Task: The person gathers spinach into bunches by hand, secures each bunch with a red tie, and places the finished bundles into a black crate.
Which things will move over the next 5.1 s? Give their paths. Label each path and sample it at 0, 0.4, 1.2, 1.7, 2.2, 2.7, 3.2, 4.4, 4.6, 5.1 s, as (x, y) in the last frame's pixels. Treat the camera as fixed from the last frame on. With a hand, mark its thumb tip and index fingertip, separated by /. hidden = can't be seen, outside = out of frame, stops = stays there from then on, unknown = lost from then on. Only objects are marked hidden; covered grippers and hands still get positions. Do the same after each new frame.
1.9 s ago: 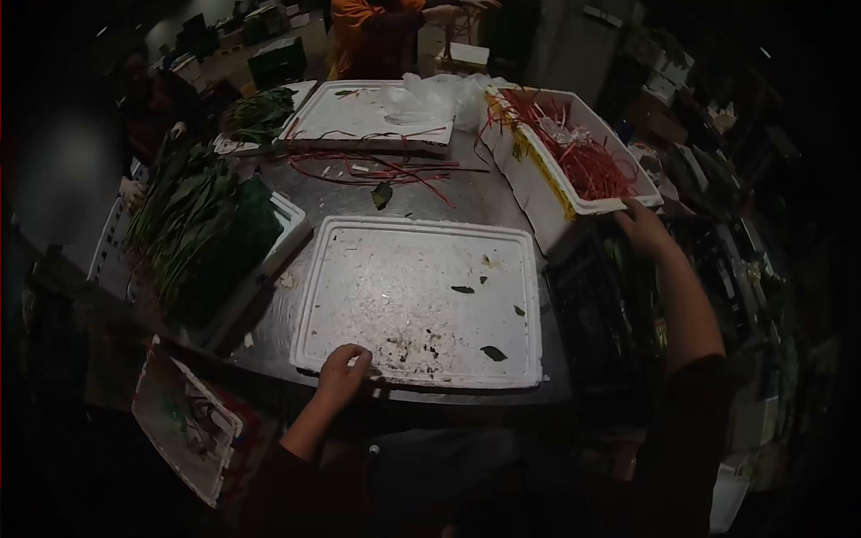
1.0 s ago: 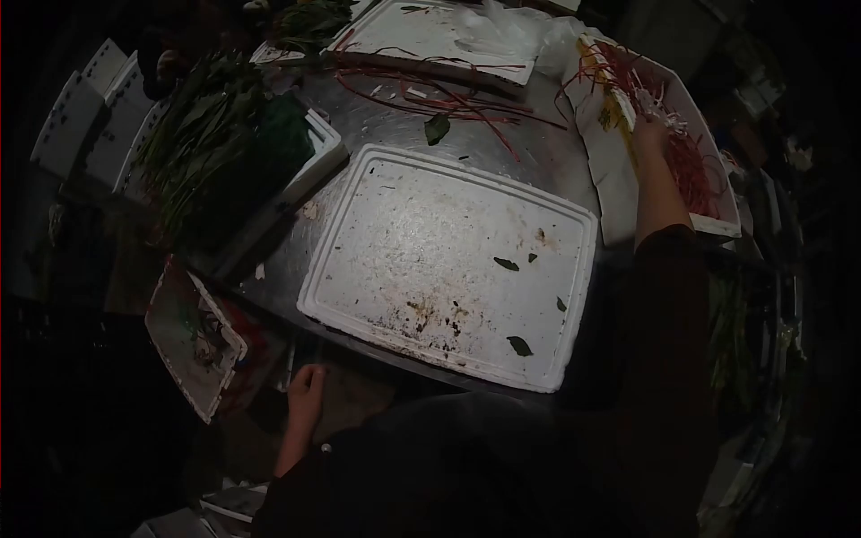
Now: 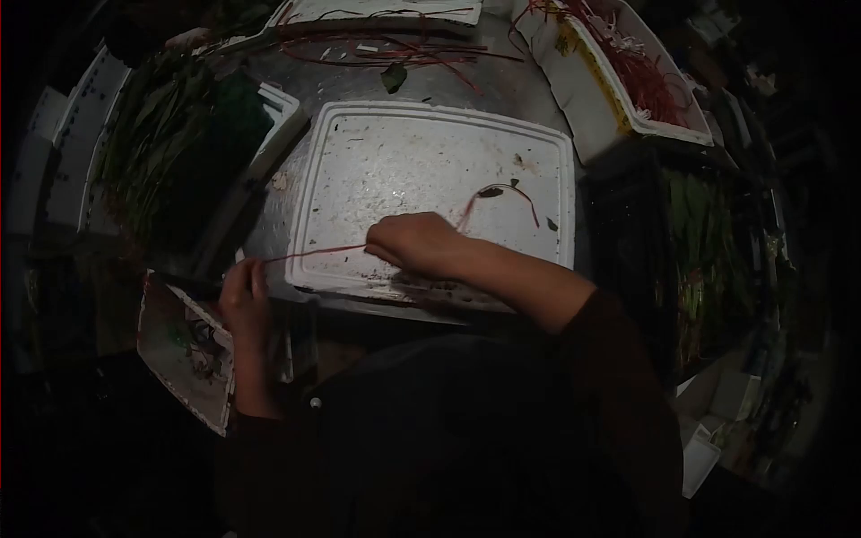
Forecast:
red tie: (404, 242) (338, 206) (276, 244) stops
left hand: (262, 268)/(262, 262) (222, 227)/(223, 223) (151, 277)/(140, 273) (132, 269)/(118, 265) (139, 237)/(123, 221) (133, 235)/(124, 212) (146, 250)/(131, 218) (160, 255)/(155, 239) (174, 260)/(152, 236) (183, 266)/(155, 235)
right hand: (372, 254)/(381, 249) (564, 196)/(563, 203) (338, 163)/(328, 144) (173, 219)/(154, 218) (163, 217)/(148, 219) (155, 241)/(148, 231) (140, 229)/(150, 230) (150, 215)/(152, 226) (159, 222)/(164, 227) (163, 223)/(164, 223)

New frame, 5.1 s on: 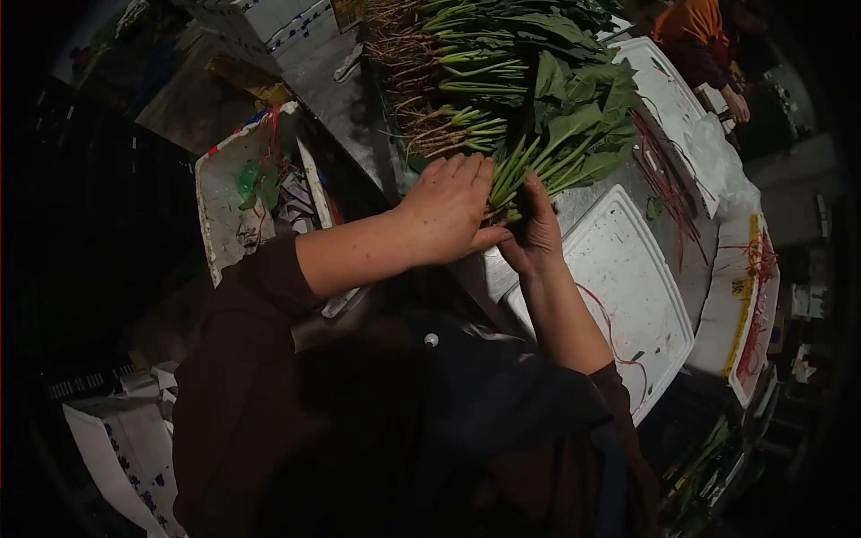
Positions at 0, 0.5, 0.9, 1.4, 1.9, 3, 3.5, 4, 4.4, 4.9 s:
bunch of spinach with roots: (545, 155) (583, 190) (575, 201) (585, 214) (627, 250) (620, 313) stops
left hand: (499, 234)/(488, 161) (540, 274)/(543, 209) (557, 248)/(554, 185) (539, 190)/(528, 183) (596, 294)/(592, 283) (585, 337)/(579, 326) (547, 255)/(543, 244) (381, 18)/outside outside (437, 1)/outside
right hand: (527, 175)/(503, 161) (589, 226)/(553, 205) (586, 233)/(547, 214) (603, 248)/(566, 216) (641, 299)/(611, 257) (630, 349)/(636, 353) (637, 280)/(653, 257) (457, 55)/(430, 6) (450, 64)/(423, 17) (444, 62)/(424, 29)

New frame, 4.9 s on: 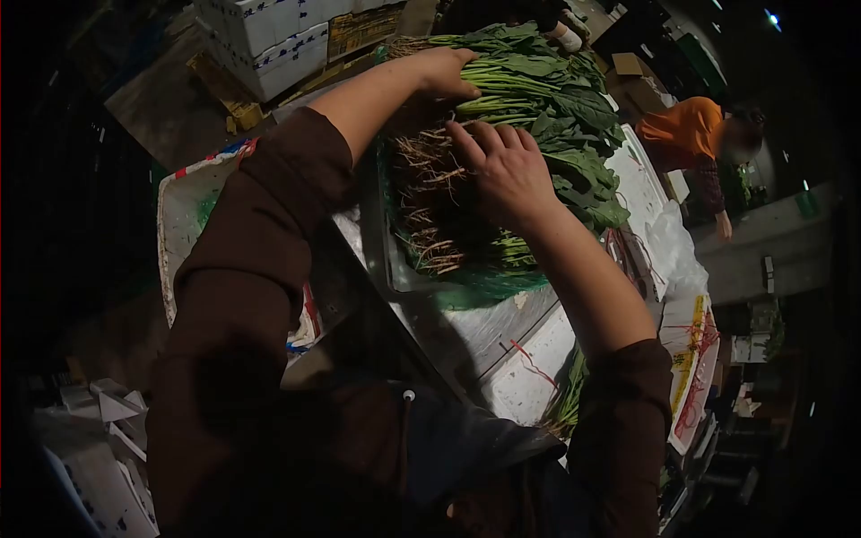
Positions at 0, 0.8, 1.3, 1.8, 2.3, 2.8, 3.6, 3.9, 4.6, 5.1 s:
handful of spinach: hidden (515, 157) (518, 164) (517, 164) (530, 169) (608, 183) (687, 370) (681, 409) (595, 397) (582, 388)
left hand: (476, 96)/(477, 53) (440, 127)/(464, 111) (433, 156)/(433, 141) (439, 167)/(446, 143) (474, 172)/(459, 172) (486, 173)/(491, 138) (562, 406)/(563, 386) (564, 402)/(562, 383) (590, 403)/(570, 391) (574, 402)/(565, 384)
right hand: (476, 177)/(467, 137) (460, 177)/(447, 147) (470, 181)/(455, 137) (471, 193)/(465, 156) (488, 194)/(481, 166) (608, 160)/(627, 135) (734, 380)/(732, 377) (680, 410)/(692, 406) (586, 441)/(594, 424) (580, 407)/(600, 391)

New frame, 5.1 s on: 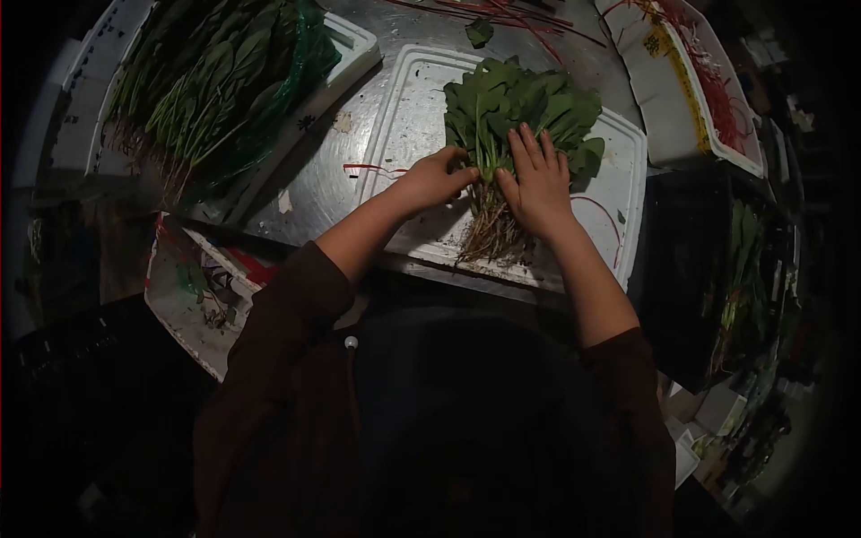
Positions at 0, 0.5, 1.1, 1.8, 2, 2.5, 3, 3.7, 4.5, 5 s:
handful of spinach: hidden hidden (129, 85) (131, 90) (136, 88) (123, 89) (141, 51) outside (502, 59) (595, 86)
left hand: (477, 174)/(463, 160) (245, 178)/(250, 161) (171, 252)/(165, 239) (168, 260)/(166, 248) (167, 258)/(165, 245) (167, 253)/(163, 238) (119, 151)/(132, 128) (116, 10)/(127, 1) (493, 22)/outside (551, 84)/(579, 48)
right hand: (500, 173)/(513, 134) (374, 82)/(335, 31) (139, 104)/(98, 98) (143, 110)/(118, 108) (144, 105)/(117, 112) (125, 106)/(106, 98) (130, 62)/(124, 37) outside (534, 8)/outside (584, 78)/(632, 41)

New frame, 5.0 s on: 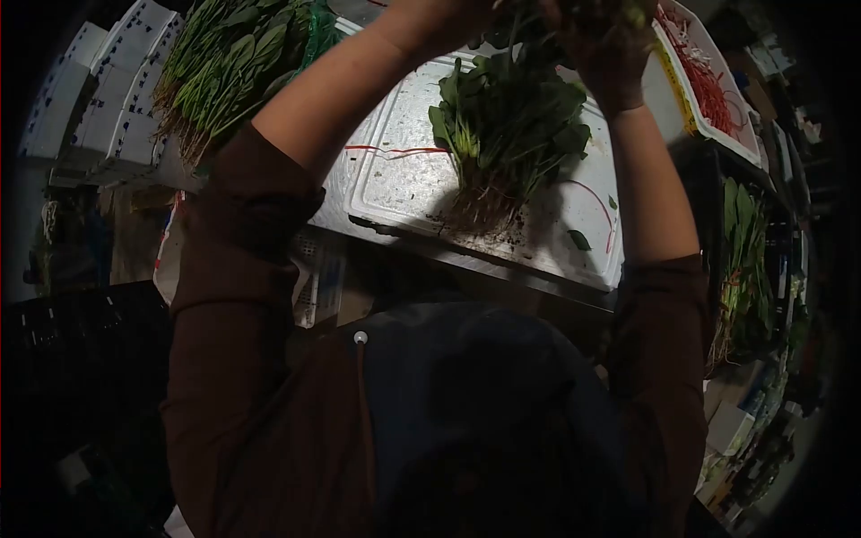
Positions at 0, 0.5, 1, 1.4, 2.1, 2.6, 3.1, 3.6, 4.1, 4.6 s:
bunch of spinach with roots: (500, 148) (513, 149) (509, 149) (508, 152) (519, 158) (522, 156) (522, 153) (515, 153) stops
handful of spinach: (545, 47) (508, 132) (501, 128) (493, 121) (483, 117) (487, 111) (450, 88) (414, 81) (285, 42) (215, 52)
left hand: (504, 48)/(522, 15) (476, 169)/(494, 147) (451, 97)/(462, 126) (506, 136)/(466, 125) (484, 134)/(459, 118) (486, 151)/(452, 108) (450, 108)/(448, 101) (402, 89)/(406, 89) (261, 89)/(278, 47) (202, 94)/(188, 53)
right hand: (532, 41)/(569, 4) (545, 178)/(534, 144) (541, 172)/(524, 150) (539, 173)/(523, 156) (550, 207)/(532, 170) (564, 193)/(568, 165) (511, 167)/(520, 135) (486, 148)/(490, 116) stops

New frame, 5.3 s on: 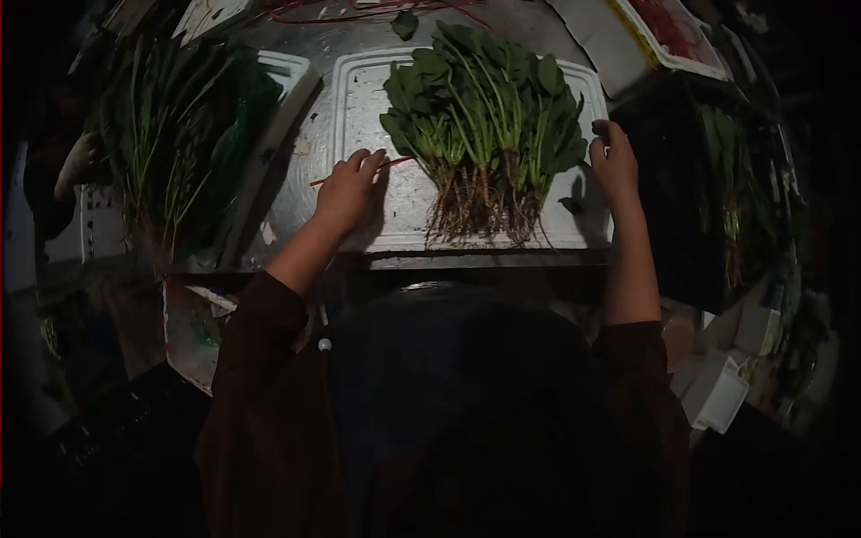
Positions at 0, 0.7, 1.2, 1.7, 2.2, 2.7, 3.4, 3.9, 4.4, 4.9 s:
red tie: (398, 161) (395, 162) (395, 161) (395, 150) (388, 147) (393, 143) (398, 136) (413, 124) (480, 98) (457, 111)
left hand: (376, 180)/(381, 158) (378, 167)/(382, 157) (375, 168)/(381, 159) (379, 164)/(387, 143) (368, 135)/(381, 137) (369, 133)/(381, 129) (369, 109)/(385, 108) (400, 83)/(414, 100) (478, 95)/(487, 110) (489, 114)/(492, 113)
right hand: (593, 140)/(595, 122) (554, 189)/(553, 198) (612, 174)/(608, 180) (580, 159)/(578, 152) (526, 161)/(546, 144) (584, 171)/(586, 150) (611, 151)/(608, 143) (501, 83)/(495, 68) (490, 76)/(490, 67) (446, 66)/(438, 55)

